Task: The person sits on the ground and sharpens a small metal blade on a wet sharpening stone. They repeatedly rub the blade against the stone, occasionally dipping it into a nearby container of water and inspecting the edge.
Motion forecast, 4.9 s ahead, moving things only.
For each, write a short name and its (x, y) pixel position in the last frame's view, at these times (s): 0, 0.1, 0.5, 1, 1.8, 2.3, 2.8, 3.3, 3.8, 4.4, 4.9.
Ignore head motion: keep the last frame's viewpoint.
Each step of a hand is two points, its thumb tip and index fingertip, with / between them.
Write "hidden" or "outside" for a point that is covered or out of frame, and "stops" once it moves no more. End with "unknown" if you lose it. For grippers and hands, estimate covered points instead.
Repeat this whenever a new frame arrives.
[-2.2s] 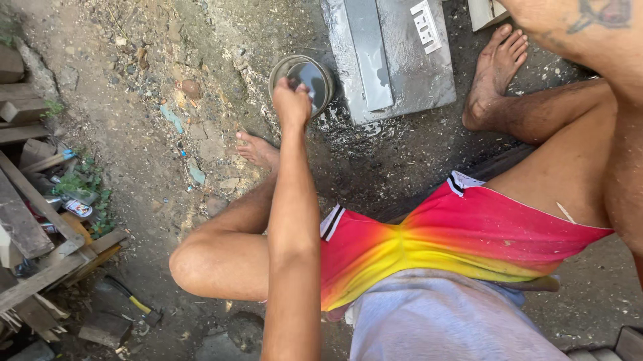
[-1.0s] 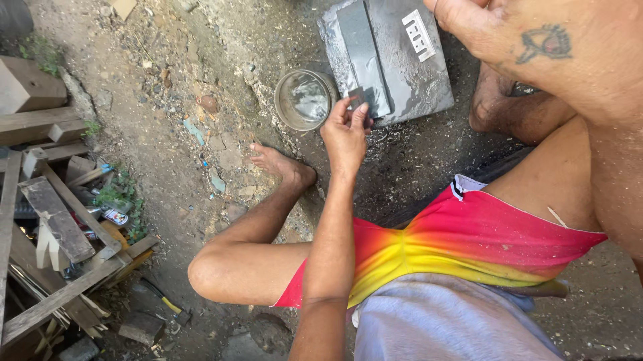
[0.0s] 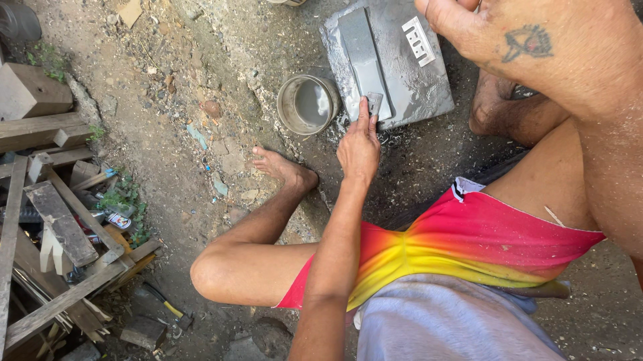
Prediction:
small slotted metal blade: (373, 103) (376, 104) (377, 97) (379, 103) (373, 82) (376, 98) (374, 89) (379, 98) (374, 76) (379, 115) (377, 119)
left hand: (374, 118)/(363, 97) (375, 119)/(365, 99) (378, 114)/(368, 92) (381, 109)/(371, 88) (379, 103)/(371, 85) (374, 98)/(367, 81) (378, 107)/(372, 92) (378, 101)/(370, 88) (378, 99)/(371, 84) (379, 111)/(371, 101) (379, 118)/(370, 104)

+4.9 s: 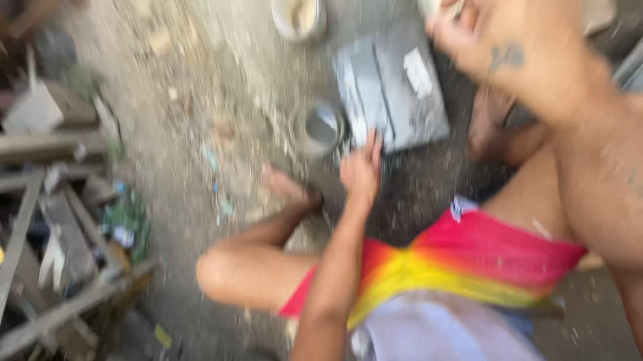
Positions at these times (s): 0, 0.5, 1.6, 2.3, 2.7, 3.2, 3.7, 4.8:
small slotted metal blade: (377, 135) (372, 82) (370, 100) (381, 143) (366, 130) (378, 138) (388, 155) (380, 149)
left hand: (379, 135)/(371, 123) (379, 106)/(369, 95) (370, 122)/(362, 114) (382, 139)/(371, 126) (369, 140)/(360, 130) (380, 144)/(372, 130) (387, 150)/(376, 141) (380, 144)/(373, 129)
right hand: (433, 44)/(446, 32) (437, 37)/(448, 27) (436, 50)/(444, 40) (420, 42)/(436, 35) (433, 70)/(441, 61) (431, 43)/(449, 38) (424, 50)/(439, 39) (440, 38)/(452, 22)

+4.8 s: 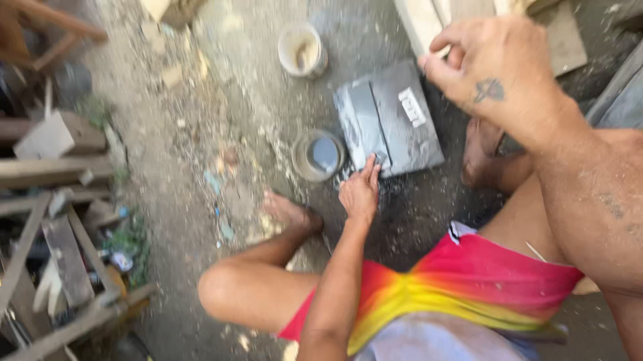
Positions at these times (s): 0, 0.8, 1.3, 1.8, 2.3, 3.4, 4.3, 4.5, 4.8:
small slotted metal blade: (377, 160) (372, 129) (375, 110) (375, 152) (376, 127) (373, 119) (371, 131) (377, 162) (375, 144)
left hand: (377, 156)/(370, 141) (376, 141)/(366, 130) (375, 129)/(367, 119) (375, 152)/(368, 141) (377, 134)/(369, 124) (373, 142)/(368, 131) (375, 150)/(365, 142) (376, 154)/(368, 143) (374, 144)/(367, 134)
right hand: (427, 56)/(438, 42) (414, 45)/(426, 35) (418, 41)/(431, 39) (421, 53)/(432, 46) (409, 62)/(421, 52) (420, 55)/(421, 46) (411, 73)/(422, 63) (414, 62)/(423, 51) (412, 48)/(419, 32)

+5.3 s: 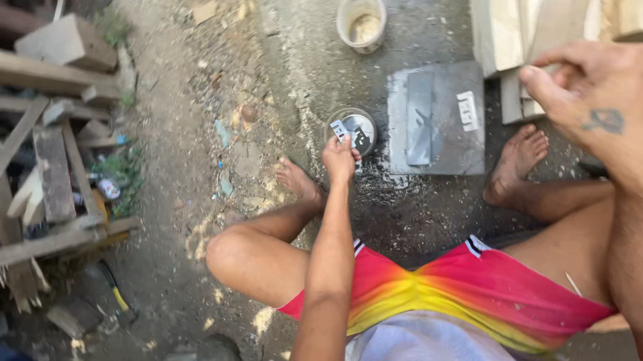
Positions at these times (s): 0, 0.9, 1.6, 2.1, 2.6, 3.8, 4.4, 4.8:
small slotted metal blade: (340, 130) hidden (375, 144) (416, 182) (429, 161) (376, 165) (357, 167) (359, 187)
left hand: (352, 138)/(348, 136) (360, 150)/(355, 146) (385, 140)/(380, 144) (421, 187)/(424, 183) (449, 173)/(442, 164) (380, 167)/(368, 131) (361, 165)/(354, 137) (351, 162)/(365, 155)
right hand: (524, 76)/(535, 71) (536, 120)/(545, 115) (495, 141)/(510, 125) (512, 136)/(525, 126) (481, 116)/(489, 116) (520, 118)/(532, 112) (501, 126)/(517, 115) (493, 130)/(511, 122)

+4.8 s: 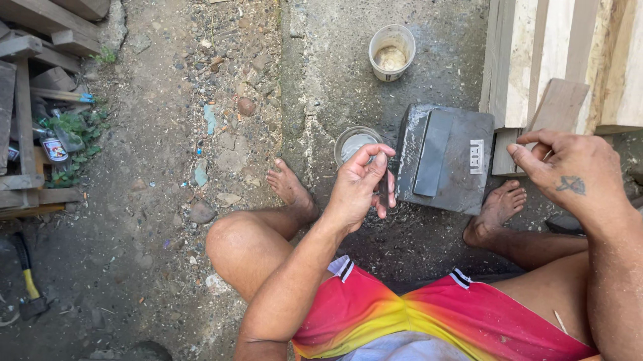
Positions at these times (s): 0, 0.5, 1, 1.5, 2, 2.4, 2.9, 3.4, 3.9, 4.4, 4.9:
small slotted metal blade: (384, 183) (397, 185) (389, 183) (371, 144) (353, 137) (370, 134) (442, 159) (416, 169) (403, 176) (393, 178) (397, 181)
left hand: (384, 156)/(394, 153) (385, 170)/(407, 151) (383, 164)/(399, 147) (370, 151)/(368, 146) (363, 149)/(361, 145) (377, 133)/(375, 140) (451, 166)/(456, 157) (419, 169)/(421, 162) (399, 164)/(397, 132) (382, 169)/(402, 135) (381, 170)/(406, 138)
right hand: (515, 150)/(528, 147) (529, 147)/(540, 138) (526, 149)/(538, 138) (530, 141)/(538, 132) (528, 141)/(537, 130) (534, 141)/(544, 129) (541, 144)/(548, 133) (546, 150)/(556, 135) (524, 143)/(532, 134) (516, 147)/(526, 138) (520, 147)/(530, 138)

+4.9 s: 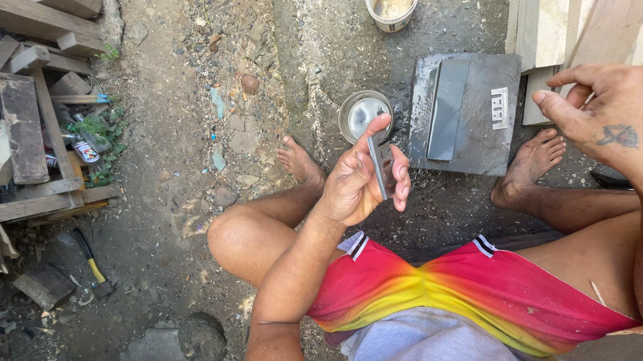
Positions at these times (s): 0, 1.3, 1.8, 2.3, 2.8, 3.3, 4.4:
small slotted metal blade: (381, 166) (408, 145) (442, 141) (437, 133) (444, 121) (438, 122) (445, 123)
left hand: (359, 158)/(388, 115) (412, 150)/(405, 121) (436, 150)/(435, 131) (436, 146)/(430, 127) (441, 135)/(438, 114) (438, 134)/(433, 115) (442, 129)/(440, 109)
right hand: (541, 97)/(555, 84) (550, 100)/(561, 87) (569, 89)/(592, 79) (583, 80)/(600, 69) (584, 82)/(601, 68) (583, 83)/(601, 85) (596, 85)/(616, 70)

